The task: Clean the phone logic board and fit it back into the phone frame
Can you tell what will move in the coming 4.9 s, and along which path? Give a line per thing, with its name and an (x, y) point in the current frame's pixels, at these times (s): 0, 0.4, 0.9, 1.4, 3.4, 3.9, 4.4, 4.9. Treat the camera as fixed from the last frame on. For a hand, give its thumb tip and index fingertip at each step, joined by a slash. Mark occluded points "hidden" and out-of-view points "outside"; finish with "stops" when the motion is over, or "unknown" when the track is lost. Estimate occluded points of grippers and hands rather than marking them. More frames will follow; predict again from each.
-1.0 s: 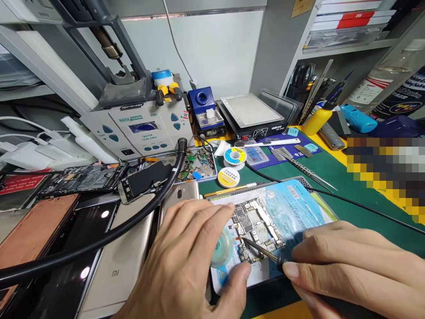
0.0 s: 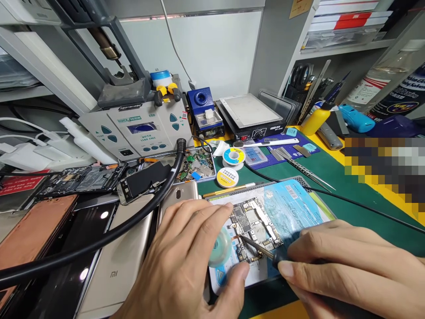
black-handled soldering iron: (278, 261) (279, 263) (279, 263) (278, 261) hidden hidden hidden (284, 268)
right hand: (300, 275)/(286, 281) (295, 265)/(287, 281) (301, 276)/(289, 288) (297, 272)/(283, 286) unknown

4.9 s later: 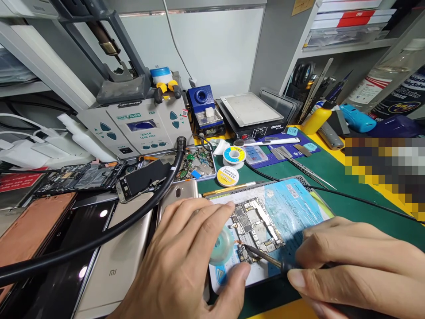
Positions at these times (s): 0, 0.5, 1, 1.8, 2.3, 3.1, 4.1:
black-handled soldering iron: (285, 268) (285, 266) (285, 265) (284, 264) (283, 262) (282, 263) (364, 155)
left hand: (228, 249)/(235, 208) (227, 248)/(235, 210) (227, 250)/(236, 210) (225, 249)/(234, 210) (229, 246)/(236, 209) (227, 250)/(234, 211) (210, 247)/(223, 216)
right hand: (295, 296)/(289, 293) (307, 274)/(291, 289) outside/(285, 285) unknown

